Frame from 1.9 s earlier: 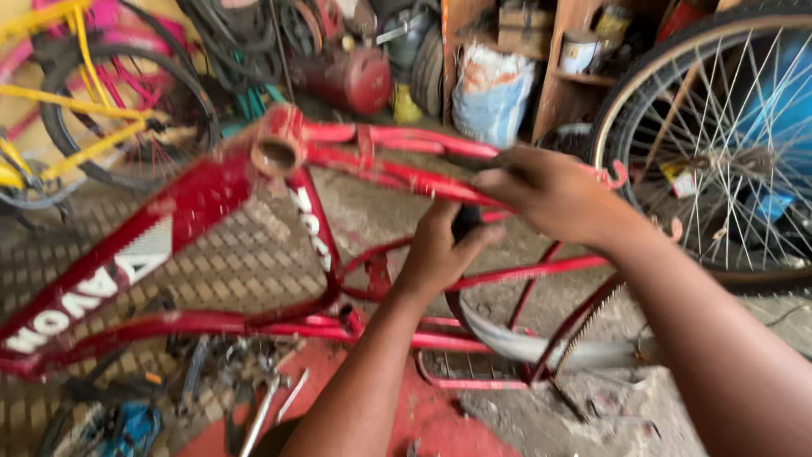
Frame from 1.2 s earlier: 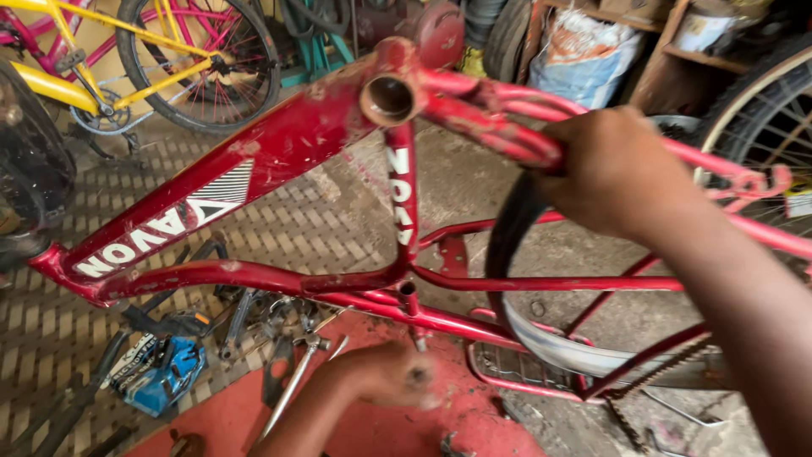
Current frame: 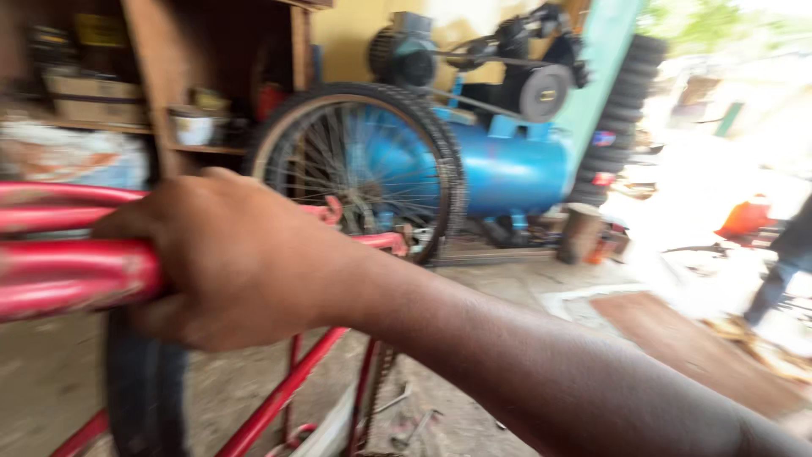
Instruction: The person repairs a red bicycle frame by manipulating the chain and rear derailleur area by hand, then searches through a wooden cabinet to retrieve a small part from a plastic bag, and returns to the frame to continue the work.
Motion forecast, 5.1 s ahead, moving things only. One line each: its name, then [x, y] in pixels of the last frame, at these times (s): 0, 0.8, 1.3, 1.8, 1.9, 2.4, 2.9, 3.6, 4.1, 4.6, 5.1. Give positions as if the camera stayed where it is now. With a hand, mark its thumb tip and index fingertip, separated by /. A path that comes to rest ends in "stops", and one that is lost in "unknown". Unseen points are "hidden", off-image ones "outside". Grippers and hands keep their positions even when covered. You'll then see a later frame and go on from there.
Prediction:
curved black and grey mudguard: [150, 419] [150, 419] [150, 419] [150, 419] [150, 419] [150, 419] [150, 419] [150, 419] [150, 419] [150, 419] [266, 443]
small brass-coloured bolt: hidden hidden hidden [223, 309] [226, 301] [215, 265] [238, 264] [211, 270] [240, 259] [268, 222] [282, 203]
small metal nut: hidden hidden hidden hidden hidden [197, 273] [234, 268] [196, 274] [228, 262] hidden hidden
left hand: outside/[145, 442] outside [153, 364]/[155, 340] [188, 277]/[190, 291] [195, 258]/[186, 268] [180, 248]/[185, 283] [228, 250]/[216, 266] [176, 228]/[185, 312] [212, 260]/[219, 252] [199, 292]/[217, 285] [293, 324]/[171, 288]
right hand: [148, 317]/[91, 255] [216, 341]/[217, 251] [283, 237]/[261, 167] [277, 299]/[259, 300] [254, 316]/[247, 322] [251, 281]/[242, 282] [263, 284]/[244, 270] [254, 281]/[225, 264] [258, 286]/[248, 252] [284, 249]/[286, 218] [296, 214]/[284, 197]

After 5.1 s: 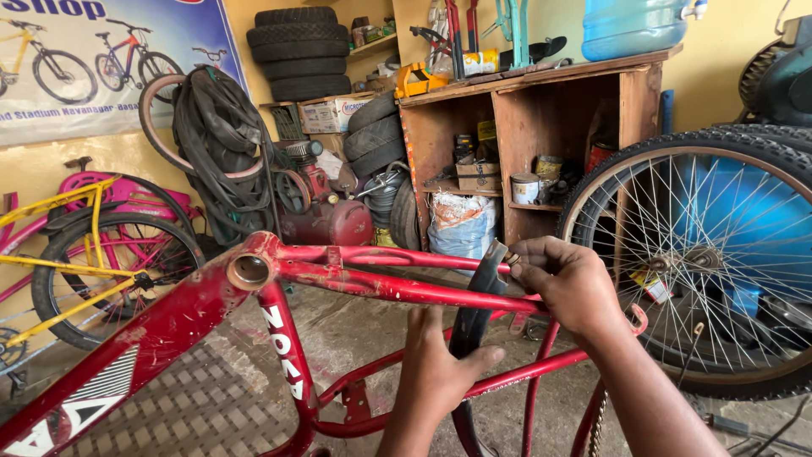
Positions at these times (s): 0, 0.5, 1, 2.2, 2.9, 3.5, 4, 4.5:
curved black and grey mudguard: [464, 425] [456, 419] [456, 419] [456, 419] [456, 419] [448, 425] [427, 422] [389, 405]
small brass-coloured bolt: [513, 260] [487, 265] [464, 287] [506, 260] [510, 260] hidden hidden hidden
left hand: [496, 350]/[437, 300] [457, 305]/[453, 322] [442, 276]/[453, 309] [427, 297]/[437, 301] [426, 324]/[433, 326] [432, 300]/[437, 293] [398, 297]/[400, 282] [327, 312]/[340, 301]
right hand: [520, 270]/[517, 255] [501, 276]/[492, 252] [471, 301]/[473, 287] [513, 265]/[513, 254] [515, 264]/[513, 257] [496, 265]/[492, 248] [452, 260]/[437, 240] [383, 266]/[366, 248]

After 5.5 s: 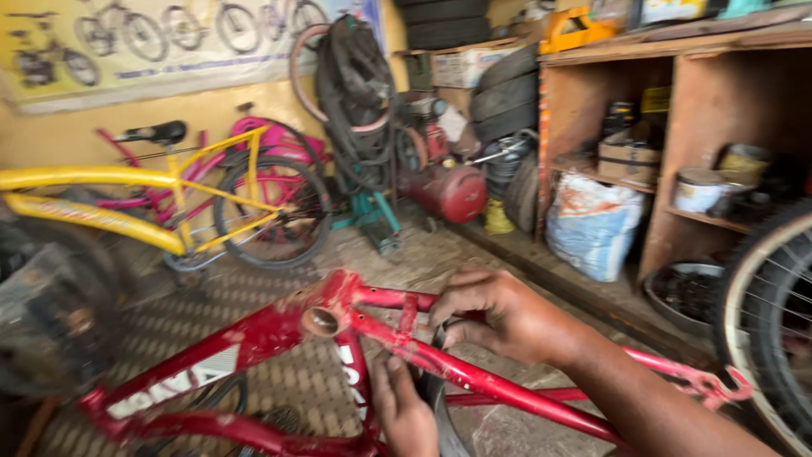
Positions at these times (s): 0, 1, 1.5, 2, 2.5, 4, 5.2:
curved black and grey mudguard: [449, 438] [459, 445] [459, 451] [458, 451] [453, 449] [466, 456] outside
left hand: [392, 362]/[403, 350] [384, 353]/[389, 338] [396, 350]/[394, 329] [390, 347]/[382, 327] [388, 339]/[385, 323] [392, 342]/[390, 328] [391, 338]/[394, 323]
right hand: [444, 349]/[436, 327] [423, 344]/[416, 295] stops

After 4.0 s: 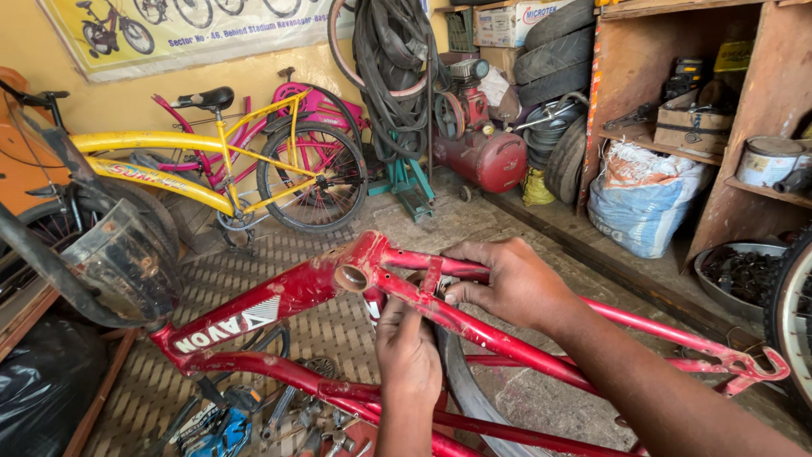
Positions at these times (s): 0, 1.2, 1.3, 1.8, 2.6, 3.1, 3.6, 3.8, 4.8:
curved black and grey mudguard: [480, 406] [521, 449] [517, 450] outside outside outside [527, 456] outside outside
left hand: [417, 300]/[416, 287] [416, 295]/[420, 282] [417, 296]/[420, 283] [424, 292]/[428, 281] [426, 293]/[429, 289] [428, 293]/[431, 277] [429, 293]/[433, 277] [430, 293]/[432, 277] [429, 296]/[433, 284]

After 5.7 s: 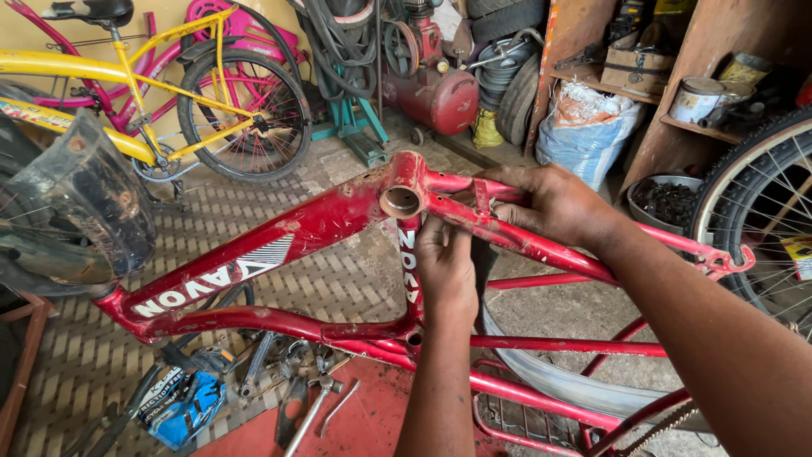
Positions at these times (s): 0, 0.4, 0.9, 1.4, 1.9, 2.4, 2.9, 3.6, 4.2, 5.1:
curved black and grey mudguard: [530, 371] [531, 367] [535, 368] [527, 366] [528, 367] [556, 386] stops
left hand: [468, 216]/[470, 202] [472, 216]/[475, 206] [473, 214]/[475, 201] [471, 216]/[475, 207] [471, 231]/[476, 227] [436, 322]/[438, 300] [307, 442]/[303, 438] outside outside [308, 451]/[305, 441]
right hand: [496, 216]/[483, 176] [497, 212]/[488, 172] [499, 213]/[489, 176] [495, 212]/[492, 182] [498, 211]/[495, 179] [514, 194]/[509, 183] unknown

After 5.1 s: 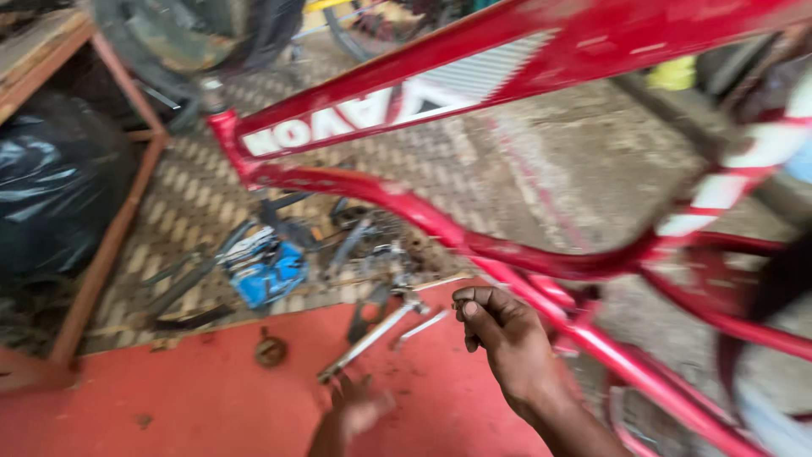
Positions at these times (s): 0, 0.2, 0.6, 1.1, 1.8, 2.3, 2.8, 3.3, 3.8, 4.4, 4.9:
curved black and grey mudguard: [755, 413] [755, 413] [755, 413] [755, 413] [755, 413] [755, 413] [697, 400] [772, 421] [789, 428] [750, 411] [771, 432]
small dark bolt with nut: [458, 306] [542, 324] [696, 355] [729, 371] [703, 366] hidden hidden hidden hidden hidden hidden
left hand: [380, 366]/[378, 355] [447, 310]/[452, 306] [691, 355]/[682, 343] [715, 365]/[714, 369] [704, 368]/[699, 376] [665, 363]/[676, 368] [782, 296]/[716, 237] outside/[729, 223] outside/[748, 231] outside/[746, 235] outside/[762, 241]
right hand: [468, 311]/[458, 307] [553, 328]/[537, 324] [705, 359]/[681, 344] [752, 387]/[727, 365] [716, 371]/[700, 368] [718, 411]/[727, 379] [738, 370]/[722, 363] [708, 293]/[697, 280] [702, 305]/[698, 295] [703, 305]/[696, 290] [707, 340]/[696, 296]

